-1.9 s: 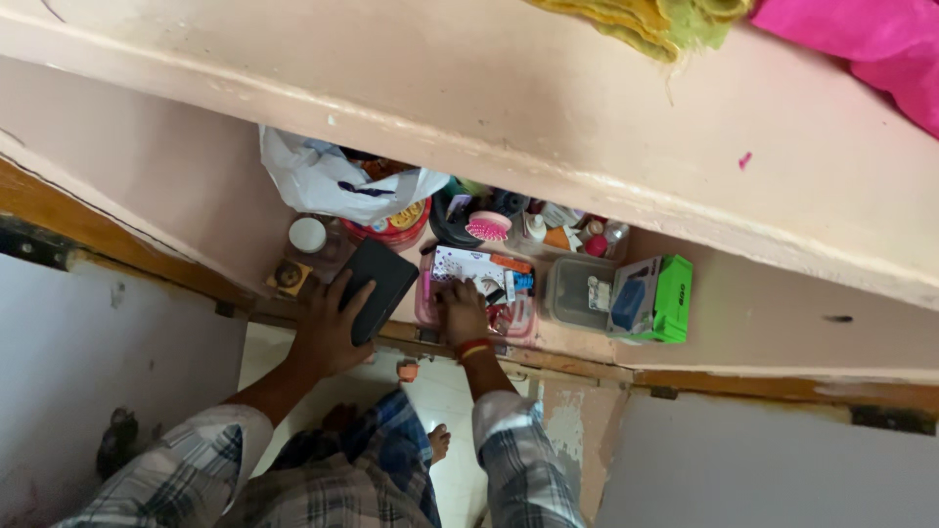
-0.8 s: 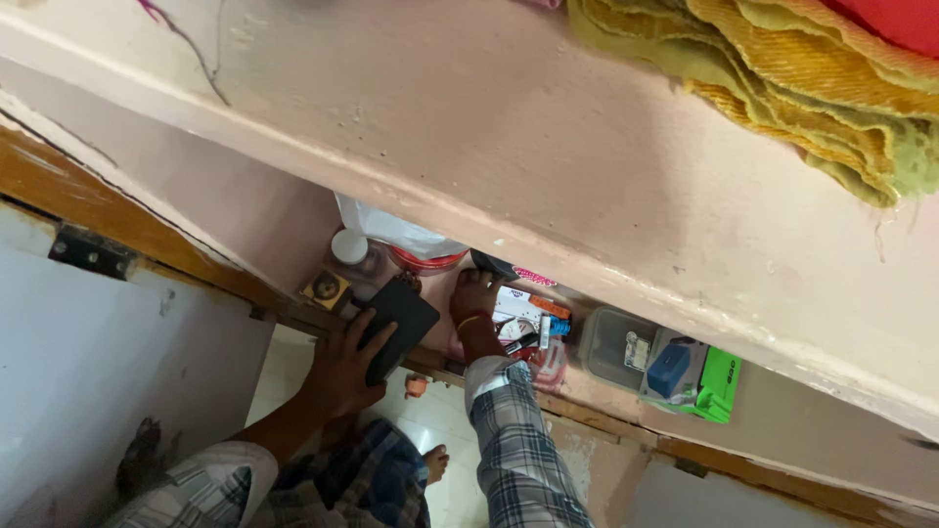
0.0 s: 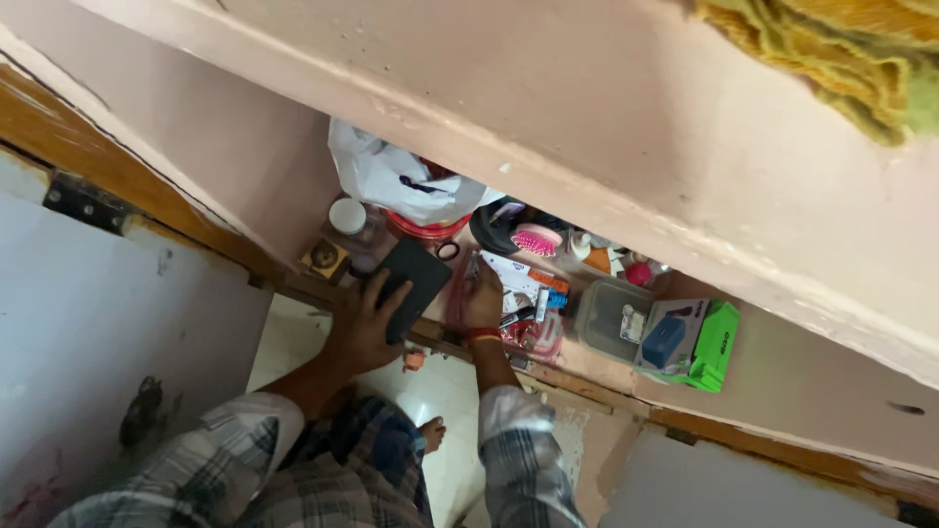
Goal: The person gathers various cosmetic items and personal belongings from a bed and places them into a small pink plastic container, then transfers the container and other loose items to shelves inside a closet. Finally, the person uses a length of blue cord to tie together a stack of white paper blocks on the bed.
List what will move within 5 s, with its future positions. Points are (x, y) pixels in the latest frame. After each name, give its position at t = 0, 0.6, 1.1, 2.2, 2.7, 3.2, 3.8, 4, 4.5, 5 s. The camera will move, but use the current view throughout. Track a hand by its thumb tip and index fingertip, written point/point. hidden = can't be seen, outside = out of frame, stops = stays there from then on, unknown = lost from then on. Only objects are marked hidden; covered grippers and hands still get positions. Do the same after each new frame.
black rectangular box: (408, 289) (478, 335) (553, 368) (632, 328) (635, 321) stops
green and white product box: (688, 343) (688, 343) (688, 343) (766, 346) (758, 361) (751, 363) (744, 355) (750, 351) (702, 309) (639, 311)
left hand: (398, 343)/(409, 284) (440, 302)/(440, 282) (495, 304)/(502, 287) (627, 317)/(625, 285) (622, 349)/(599, 285) (584, 311)/(576, 305) (579, 321)/(584, 281) (576, 317)/(582, 291) (593, 313)/(599, 268) (612, 316)/(602, 260)
right hand: (463, 280)/(475, 258) (495, 339)/(507, 321) (577, 382)/(579, 361) (767, 352)/(833, 332) (765, 355)/(803, 340) (762, 355)/(791, 345) (751, 350)/(790, 336) (756, 344)/(803, 332) (721, 331)/(753, 286) (671, 320)/(676, 278)

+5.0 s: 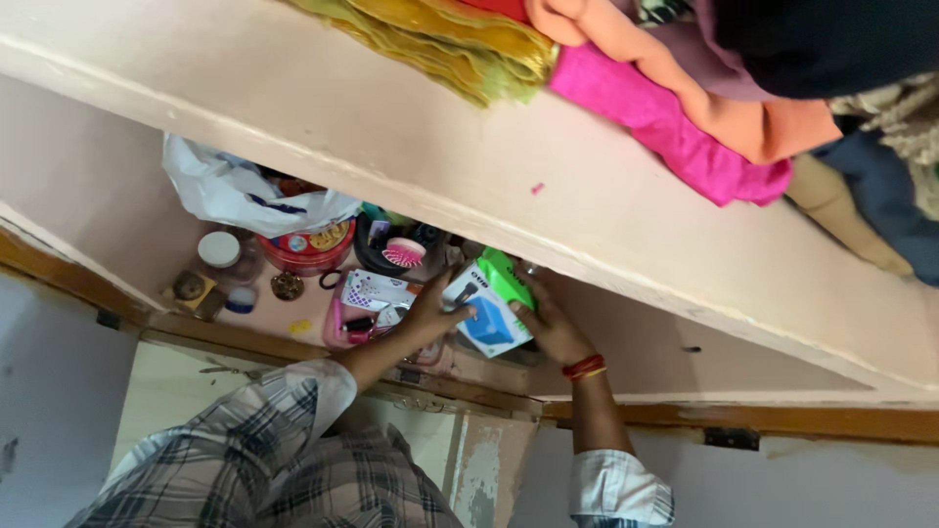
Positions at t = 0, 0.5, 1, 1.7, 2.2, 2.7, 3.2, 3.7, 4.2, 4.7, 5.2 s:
green and white product box: (491, 302) (495, 276) hidden hidden hidden hidden (526, 238) (526, 238) (526, 238) hidden hidden
left hand: (475, 312)/(463, 265) (481, 257)/(464, 226) (501, 231)/(492, 217) (487, 257)/(490, 232) (473, 279)/(485, 249) (452, 288)/(475, 261) (445, 276)/(455, 242) (380, 276)/(386, 257) (205, 310)/(184, 264) (112, 430)/(49, 393) outside
right hand: (513, 305)/(518, 271) (515, 270)/(523, 236) (570, 228)/(589, 209) (567, 222)/(583, 215) (559, 221)/(573, 215) (546, 236)/(558, 229) (563, 230)/(576, 222) (426, 210)/(436, 183) (219, 254)/(201, 221) outside outside

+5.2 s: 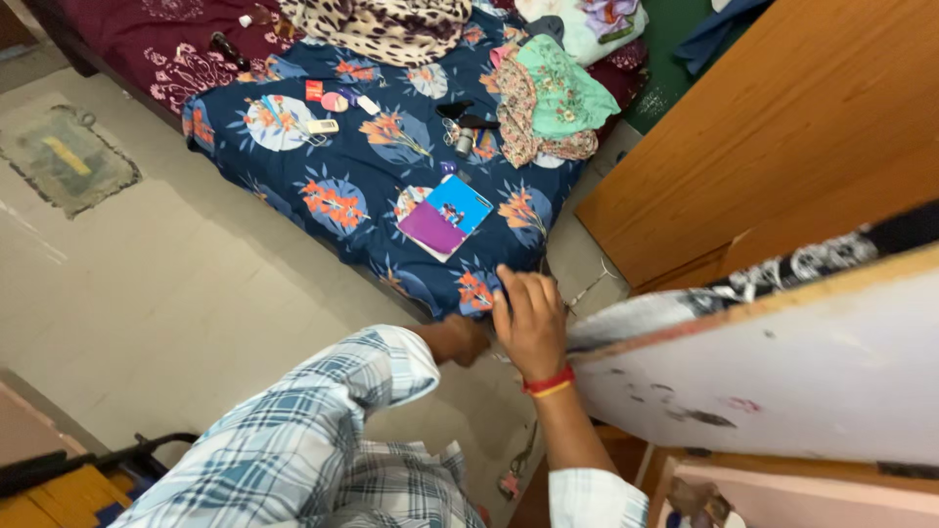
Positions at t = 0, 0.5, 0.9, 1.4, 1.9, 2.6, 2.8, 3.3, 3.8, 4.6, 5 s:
glossy black hairbrush: (453, 109) (453, 109) (453, 109) (453, 109) (453, 109) (453, 109) (453, 109) (456, 112) (422, 69) outside outside
matte black hairbrush: (477, 122) (477, 122) (477, 122) (477, 122) (477, 122) (480, 120) (482, 119) (467, 109) (433, 64) outside outside
left hand: (472, 361)/(484, 345) (347, 236)/(366, 202) (326, 163)/(341, 131) (303, 107)/(318, 81) (316, 89)/(333, 71) (349, 98)/(360, 84) (353, 101)/(363, 87) (354, 95)/(362, 86) (341, 83)/(349, 68) (279, 5)/(290, 5) outside
right hand: (498, 295)/(503, 266) (446, 252)/(462, 219) (428, 198)/(436, 172) (405, 148)/(410, 129) (421, 131)/(431, 116) (456, 127)/(464, 119) (458, 124)/(465, 119) (440, 114)/(438, 113) (417, 72)/(421, 65) outside outside

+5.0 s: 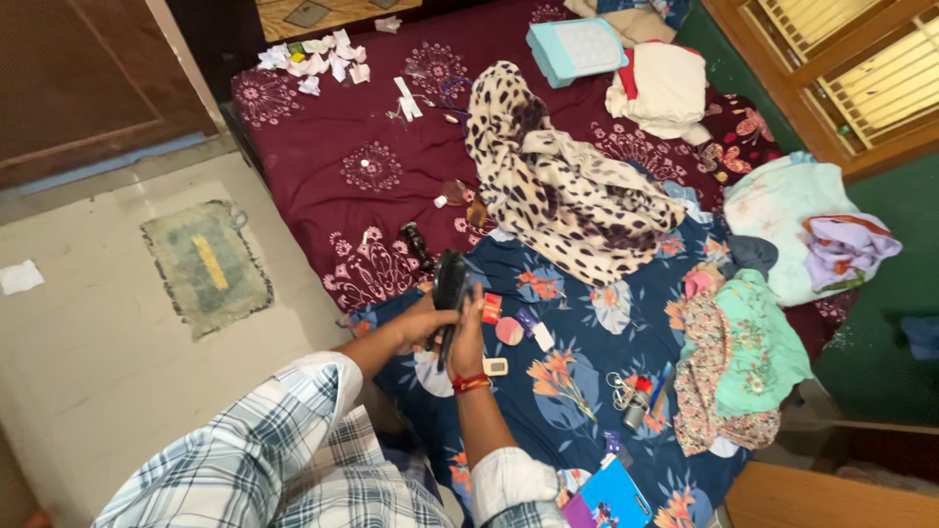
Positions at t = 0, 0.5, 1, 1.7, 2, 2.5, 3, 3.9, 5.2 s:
glossy black hairbrush: (446, 286) (380, 212) (379, 161) (363, 166) (378, 162) (448, 163) (521, 252) outside outside
matte black hairbrush: (453, 305) (397, 215) (387, 163) (371, 165) (387, 161) (458, 170) (518, 271) outside outside
round clear perfume bottle with white cap: (453, 192) (453, 192) (453, 192) (446, 198) (429, 207) (511, 223) (532, 302) outside outside
left hand: (462, 320)/(464, 301) (384, 246)/(372, 208) (373, 182)/(375, 150) (356, 181)/(358, 159) (370, 178)/(370, 156) (443, 192)/(449, 166) (501, 274)/(503, 279) outside outside
right hand: (484, 305)/(475, 286) (416, 229)/(421, 212) (439, 211)/(462, 196) (444, 195)/(440, 182) (418, 209)/(428, 194) (511, 223)/(515, 219) (528, 313)/(542, 305) outside outside

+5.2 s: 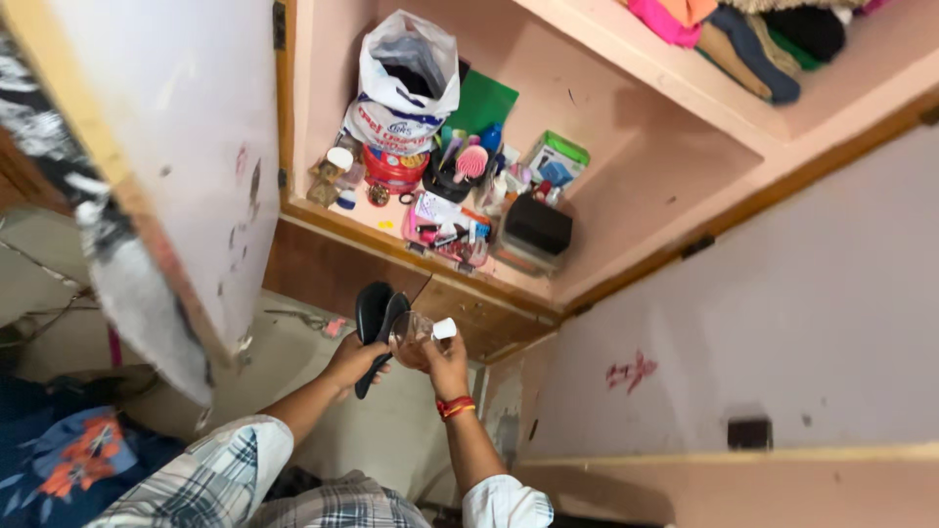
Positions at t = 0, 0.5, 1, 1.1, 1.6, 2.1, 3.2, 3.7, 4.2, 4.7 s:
glossy black hairbrush: (371, 314) (404, 231) (419, 202) (420, 202) (414, 199) (406, 196) (414, 195) (439, 194) (427, 195) (424, 186)
matte black hairbrush: (389, 334) (418, 251) (433, 220) (435, 219) (429, 217) (421, 212) (430, 212) (457, 210) (566, 154) (544, 126)
round clear perfume bottle with white cap: (415, 336) (475, 234) (491, 192) (487, 189) (487, 181) stops
left hand: (388, 345)/(390, 347) (415, 259)/(417, 262) (432, 229)/(431, 229) (432, 226)/(430, 225) (426, 223)/(423, 225) (417, 220)/(413, 221) (428, 220)/(424, 217) (453, 220)/(450, 222) (434, 223)/(432, 227) (437, 207)/(431, 208)
right hand: (424, 337)/(433, 325) (481, 234)/(494, 228) (480, 192)/(489, 187) (481, 186)/(487, 184) (473, 180)/(486, 164) (471, 176)/(487, 164) (468, 204)/(469, 194) (463, 199)/(465, 191) (578, 155)/(592, 137) (557, 126)/(567, 105)

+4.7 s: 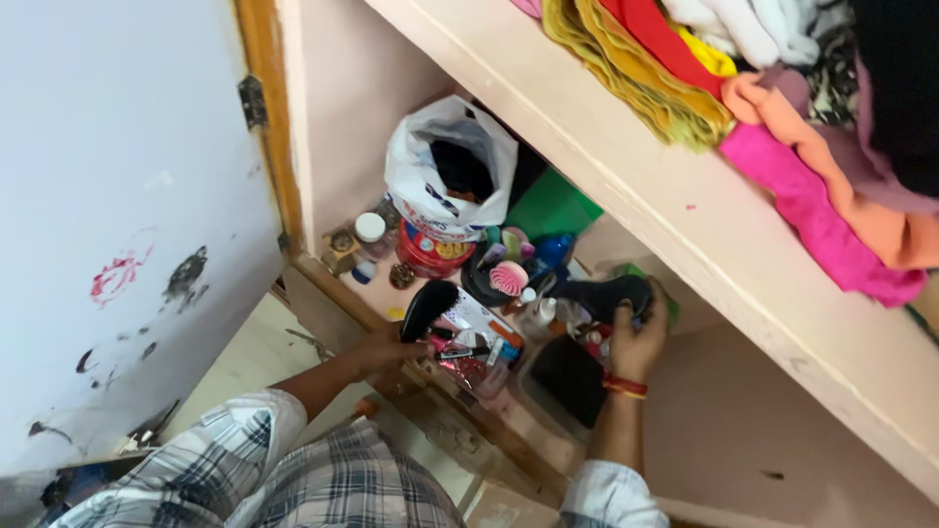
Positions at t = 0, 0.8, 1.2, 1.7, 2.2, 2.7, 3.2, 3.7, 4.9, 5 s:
glossy black hairbrush: (427, 311) (425, 313) (404, 302) (399, 298) (400, 305) (437, 296) (544, 246) (556, 241) hidden hidden
matte black hairbrush: (606, 296) (643, 392) (665, 398) (613, 324) (542, 251) (515, 242) hidden hidden hidden hidden
left hand: (428, 348)/(429, 339) (420, 354)/(419, 348) (402, 342)/(398, 339) (402, 336)/(400, 330) (406, 343)/(400, 340) (437, 333)/(433, 318) (520, 282)/(522, 266) (507, 253)/(522, 236) (509, 241)/(508, 230) (506, 239)/(507, 227)
right hand: (625, 303)/(651, 278) (663, 405)/(688, 382) (682, 413)/(718, 399) (634, 332)/(658, 312) (560, 246)/(564, 220) (528, 269)/(538, 249) (553, 247)/(575, 213) (585, 238)/(593, 223) (578, 259)/(594, 240) (573, 257)/(589, 239)

